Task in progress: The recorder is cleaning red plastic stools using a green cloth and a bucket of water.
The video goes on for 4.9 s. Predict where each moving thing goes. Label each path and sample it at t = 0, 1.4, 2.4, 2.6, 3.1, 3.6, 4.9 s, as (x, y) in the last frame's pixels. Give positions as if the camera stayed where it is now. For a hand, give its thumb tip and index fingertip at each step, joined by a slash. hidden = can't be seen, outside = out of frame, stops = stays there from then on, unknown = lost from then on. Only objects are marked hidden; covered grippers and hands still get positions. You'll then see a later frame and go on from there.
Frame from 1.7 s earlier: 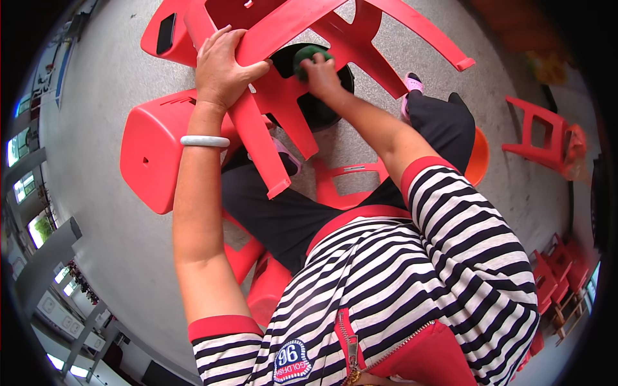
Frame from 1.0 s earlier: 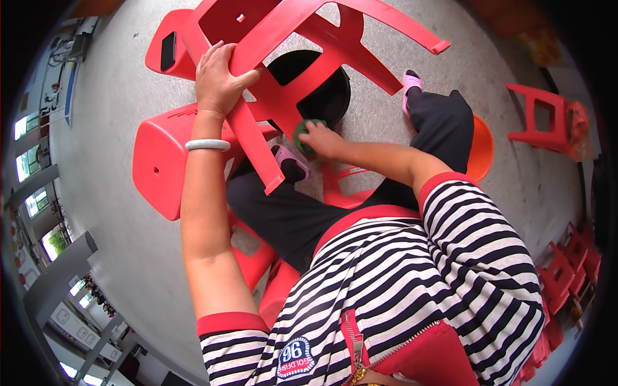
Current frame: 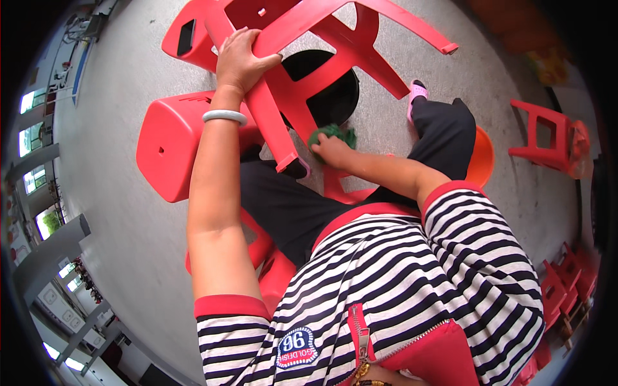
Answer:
green cloth: (331, 138) (326, 118) (359, 54) (352, 71) (356, 61) (365, 58) (272, 82)
red plastic stool: (299, 53) (306, 41) (295, 47) (305, 35) (295, 42) (303, 39) (300, 36)
left hand: (277, 55)/(258, 30) (281, 52)/(263, 29) (272, 64)/(253, 39) (285, 51)/(265, 25) (276, 57)/(257, 32) (282, 53)/(265, 26) (288, 45)/(267, 23)
right hand: (322, 155)/(316, 150) (339, 120)/(323, 118) (357, 67)/(353, 61) (340, 80)/(337, 75) (338, 71)/(344, 69) (346, 63)/(353, 62) (290, 99)/(270, 97)

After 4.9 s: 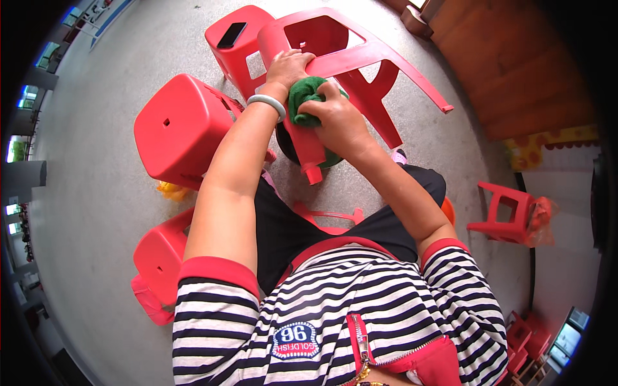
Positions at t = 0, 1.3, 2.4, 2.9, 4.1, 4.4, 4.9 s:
green cloth: (309, 101) (344, 126) (330, 127) (331, 131) (351, 145) (368, 127) (344, 93)
left hand: (322, 80)/(312, 55) (324, 79)/(316, 56) (333, 82)/(318, 57) (334, 80)/(322, 56) (329, 80)/(319, 56) (326, 79)/(314, 56) (319, 54)/(300, 42)
right hand: (316, 121)/(303, 112) (349, 120)/(340, 104) (340, 153)/(315, 152) (341, 150)/(319, 149) (373, 151)/(351, 143) (374, 110)/(369, 104) (346, 58)/(344, 59)

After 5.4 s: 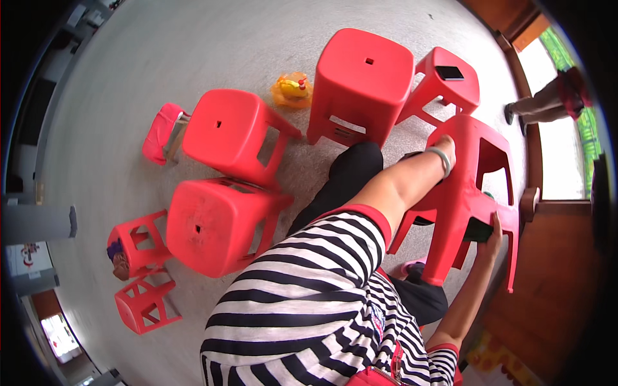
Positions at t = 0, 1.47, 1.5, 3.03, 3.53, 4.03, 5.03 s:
green cloth: (478, 227) (473, 134) (476, 135) (493, 161) (479, 174) (447, 161) (287, 168)
red plastic stool: (464, 193) (93, 211) (87, 221) (192, 301) (195, 305) stops
left hand: (440, 169)/(439, 161) (29, 248)/(29, 221) (29, 248)/(29, 221) (175, 318)/(178, 314) (157, 268)/(168, 272) (177, 261)/(190, 253) (161, 255)/(168, 256)
right hand: (496, 215)/(490, 209) (496, 101)/(488, 96) (497, 105)/(490, 100) (506, 138)/(496, 137) (500, 156)/(490, 154) (469, 141)/(460, 139) (279, 139)/(280, 140)

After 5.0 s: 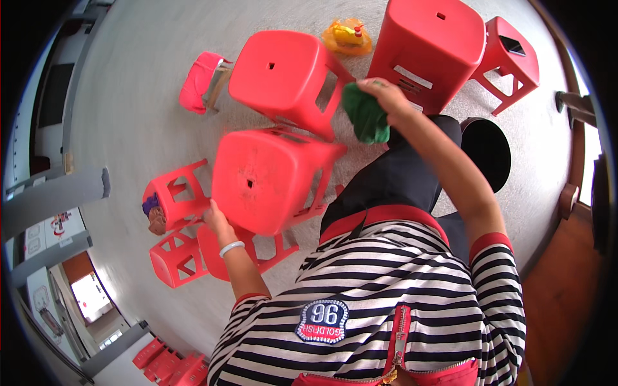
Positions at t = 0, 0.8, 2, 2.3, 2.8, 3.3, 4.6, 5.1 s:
green cloth: (365, 113) (328, 110) (369, 125) (365, 122) (359, 129) (315, 111) (508, 261) (498, 242)
red plastic stool: (288, 80) (298, 71) (320, 78) (313, 78) (307, 77) (251, 46) (546, 177) (520, 160)
left hand: (208, 197)/(216, 198) (249, 51)/(260, 58) (284, 52)/(269, 60) (272, 51)/(270, 61) (254, 44)/(261, 52) (148, 26)/(165, 30) (532, 69)/(542, 95) (486, 114)/(490, 126)
right hand: (360, 81)/(359, 83) (329, 88)/(325, 89) (367, 102)/(360, 101) (362, 100)/(357, 99) (353, 109)/(346, 106) (296, 79)/(288, 84) (524, 238)/(537, 220) (509, 217)/(515, 209)

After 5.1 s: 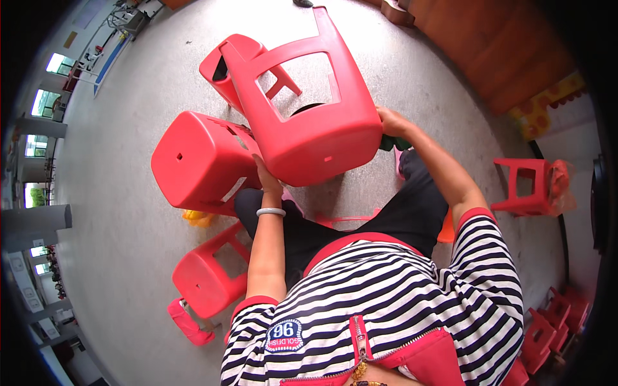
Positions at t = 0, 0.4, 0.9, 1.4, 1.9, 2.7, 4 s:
green cloth: (393, 143) (395, 149) (399, 116) (362, 108) (358, 135) (318, 47) (335, 47)
red plastic stool: (304, 111) (302, 115) (295, 114) (294, 112) (294, 105) stops
left hand: (252, 153)/(269, 143) (255, 143)/(269, 138) (245, 141)/(263, 137) (249, 140)/(266, 141) (330, 131)/(320, 139) (329, 133)/(321, 143) (335, 131)/(326, 142)
right hand: (367, 127)/(362, 115) (366, 130)/(365, 121) (398, 94)/(399, 84) (355, 92)/(366, 69) (355, 146)/(353, 124) (313, 59)/(312, 42) (320, 41)/(352, 21)

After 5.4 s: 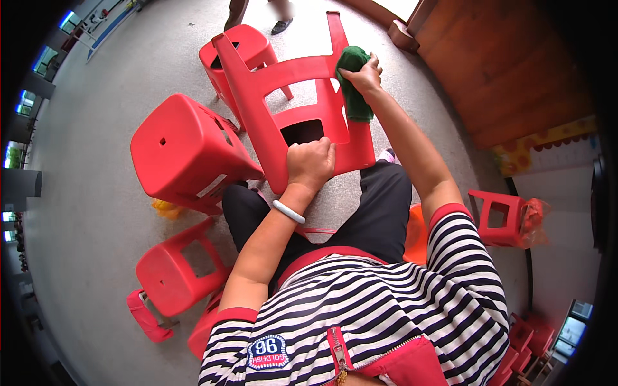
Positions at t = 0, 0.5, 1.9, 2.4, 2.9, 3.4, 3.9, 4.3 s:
green cloth: (354, 81) (355, 63) (275, 69) (268, 72) (258, 81) (269, 76) (267, 75) (341, 76)
red plastic stool: (297, 108) (305, 106) (300, 108) (307, 120) (301, 121) (303, 118) (305, 117) (311, 123)
left hand: (334, 144)/(323, 152) (338, 143)/(327, 151) (332, 141)/(320, 147) (336, 156)/(320, 165) (334, 157)/(320, 167) (335, 153)/(323, 164) (339, 154)/(326, 163) (347, 159)/(331, 167)
right hand: (335, 70)/(374, 52) (338, 48)/(377, 44) (277, 81)/(274, 72) (273, 78)/(274, 56) (255, 91)/(260, 50) (259, 76)/(278, 45) (261, 71)/(275, 42) (341, 62)/(349, 41)

